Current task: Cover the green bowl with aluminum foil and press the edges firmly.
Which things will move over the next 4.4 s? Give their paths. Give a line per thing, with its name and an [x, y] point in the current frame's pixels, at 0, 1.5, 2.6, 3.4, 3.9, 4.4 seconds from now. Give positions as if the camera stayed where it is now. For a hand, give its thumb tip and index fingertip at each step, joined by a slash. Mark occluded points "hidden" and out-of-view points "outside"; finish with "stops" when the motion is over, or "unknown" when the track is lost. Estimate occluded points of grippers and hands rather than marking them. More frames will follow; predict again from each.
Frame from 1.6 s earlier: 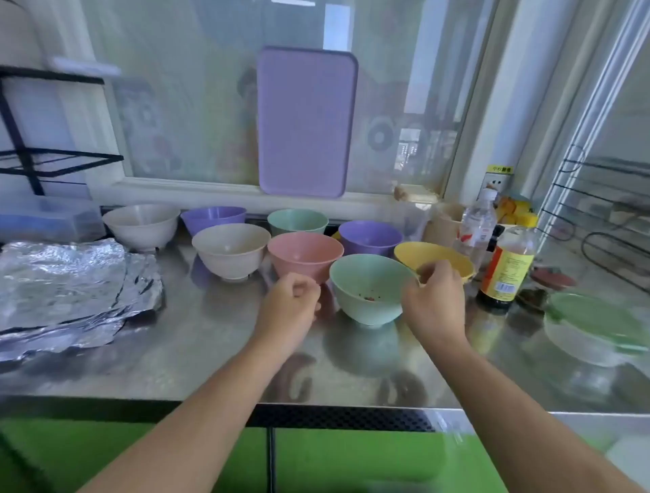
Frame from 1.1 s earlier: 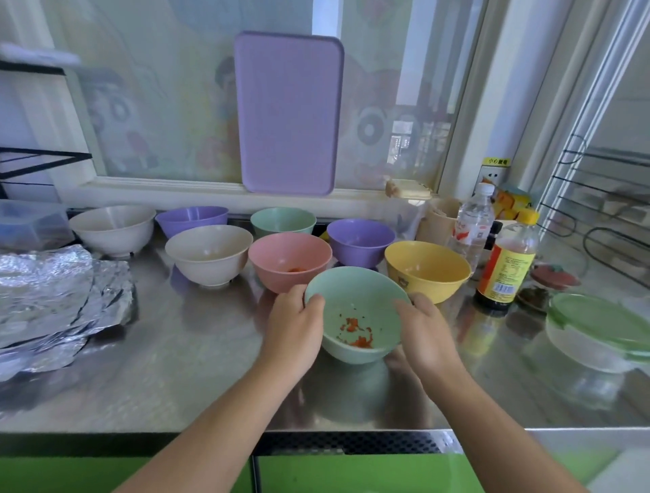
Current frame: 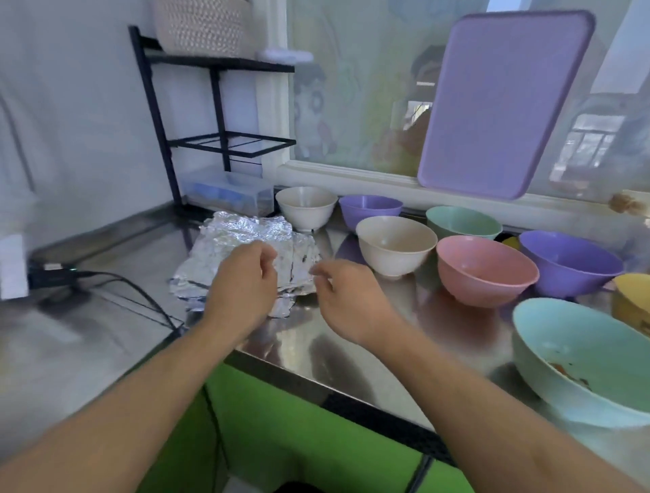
aluminum foil sheet: [249, 244] [487, 256] [575, 341] [526, 351] [535, 376] [535, 383]
left hand: [266, 264]/[275, 256] [463, 310]/[480, 303] [644, 346]/[581, 309] [610, 367]/[558, 293] [604, 343]/[564, 318] [613, 357]/[561, 298]
right hand: [322, 278]/[319, 284] [581, 279]/[583, 274] outside [595, 328]/[577, 303] [604, 337]/[578, 335] [599, 359]/[589, 368]

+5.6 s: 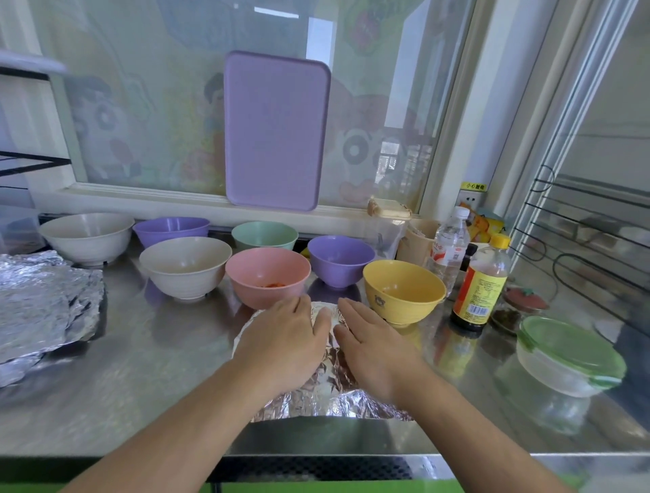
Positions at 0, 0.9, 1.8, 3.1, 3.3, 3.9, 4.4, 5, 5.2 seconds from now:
left hand: [298, 340]/[308, 308] [319, 362]/[286, 331] [354, 389]/[300, 301] [328, 316]/[315, 291] [327, 313]/[314, 291] [316, 317]/[313, 296] [320, 314]/[319, 291] [342, 337]/[307, 296] [338, 337]/[305, 301]
right hand: [353, 345]/[356, 353] [329, 340]/[334, 332] [333, 318]/[334, 297] [347, 326]/[347, 301] [349, 330]/[349, 300] [331, 354]/[352, 297] [339, 334]/[334, 321] [347, 332]/[338, 311] [349, 343]/[350, 339]

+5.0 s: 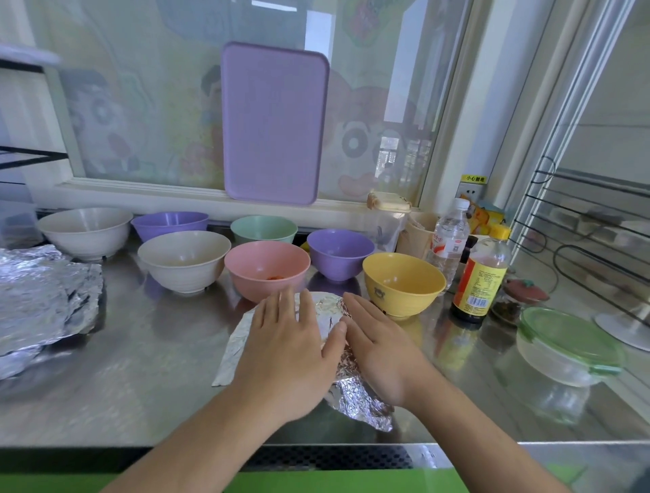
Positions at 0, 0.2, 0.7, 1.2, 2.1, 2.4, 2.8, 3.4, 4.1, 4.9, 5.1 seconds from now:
aluminum foil sheet: [335, 356] [335, 359] [332, 362] [324, 348] [322, 337] [315, 341] stops
left hand: [341, 327]/[307, 288] [337, 326]/[304, 292] [338, 349]/[323, 300] [347, 392]/[311, 295] [352, 393]/[294, 276] [348, 389]/[292, 278] [331, 402]/[311, 294] [331, 409]/[298, 286] [331, 409]/[298, 288] [345, 397]/[298, 305] [341, 408]/[306, 298]
right hand: [346, 323]/[338, 302] [348, 334]/[349, 331] [338, 362]/[336, 308] [338, 383]/[346, 305] [343, 350]/[363, 286] [322, 317]/[328, 280] [335, 377]/[341, 291] [341, 338]/[348, 280] [325, 379]/[336, 291] [333, 382]/[335, 316] [331, 398]/[353, 295]

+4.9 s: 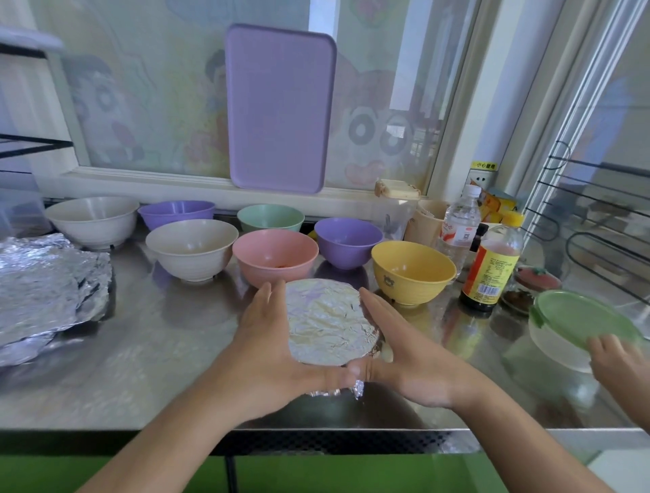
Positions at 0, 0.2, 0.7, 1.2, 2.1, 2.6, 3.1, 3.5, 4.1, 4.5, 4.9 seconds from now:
left hand: [359, 383]/[310, 292] [355, 393]/[318, 285] [353, 395]/[298, 271] [310, 385]/[287, 274] [342, 389]/[306, 291] [338, 394]/[289, 271] [325, 375]/[295, 288] [346, 395]/[300, 286] [341, 390]/[295, 283] [322, 388]/[279, 270] [311, 384]/[285, 304]
right hand: [345, 368]/[347, 302] [343, 384]/[364, 283] [347, 336]/[356, 286] [350, 310]/[355, 268] [338, 373]/[348, 295] [348, 319]/[354, 270] [333, 317]/[337, 286] [343, 380]/[349, 289] [333, 390]/[356, 277] [338, 373]/[353, 278] [334, 356]/[347, 285]

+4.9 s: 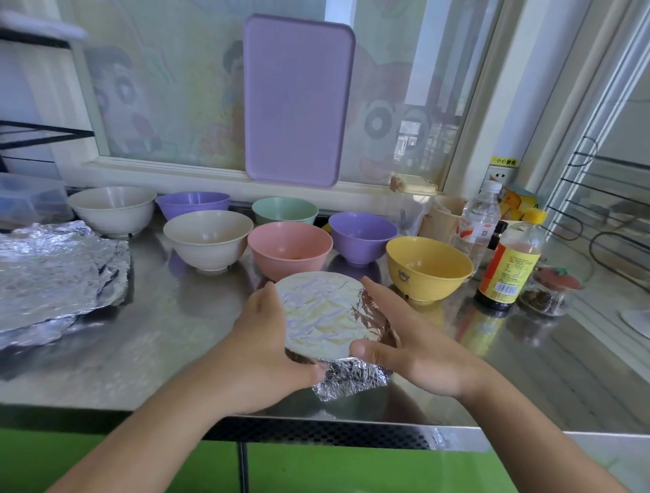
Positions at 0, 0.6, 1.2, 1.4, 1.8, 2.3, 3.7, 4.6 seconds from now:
aluminum foil sheet: [328, 320] [334, 318] [334, 316] [330, 316] [331, 315] stops
left hand: [326, 375]/[300, 295] [367, 371]/[301, 273] [354, 373]/[303, 266] [355, 374]/[298, 261] [357, 368]/[317, 282] [351, 375]/[321, 276] [358, 366]/[307, 273] [372, 345]/[308, 259]
right hand: [349, 348]/[363, 278] [348, 363]/[356, 274] [359, 352]/[366, 278] [345, 315]/[358, 264] [353, 342]/[367, 273] [352, 369]/[372, 273] [356, 357]/[377, 266] [356, 295]/[363, 261]

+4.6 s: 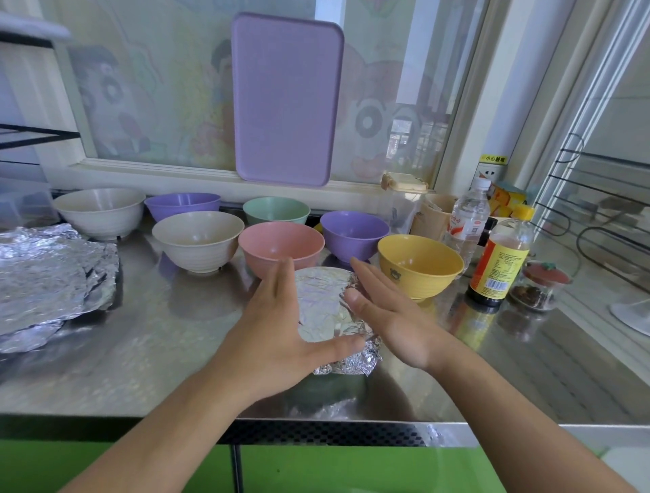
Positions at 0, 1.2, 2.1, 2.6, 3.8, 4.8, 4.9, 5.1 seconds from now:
aluminum foil sheet: [326, 311] [336, 309] [334, 310] [337, 315] [341, 309] stops
left hand: [362, 343]/[299, 258] [362, 358]/[324, 281] [373, 358]/[311, 265] [376, 358]/[330, 267] [357, 370]/[324, 272] [336, 363]/[283, 254] [343, 367]/[295, 257] [366, 368]/[307, 271]
right hand: [347, 294]/[354, 259] [349, 335]/[362, 268] [351, 295]/[357, 259] [330, 285]/[320, 259] [356, 374]/[369, 263] [368, 359]/[373, 263] [364, 357]/[371, 260] [348, 363]/[357, 269]

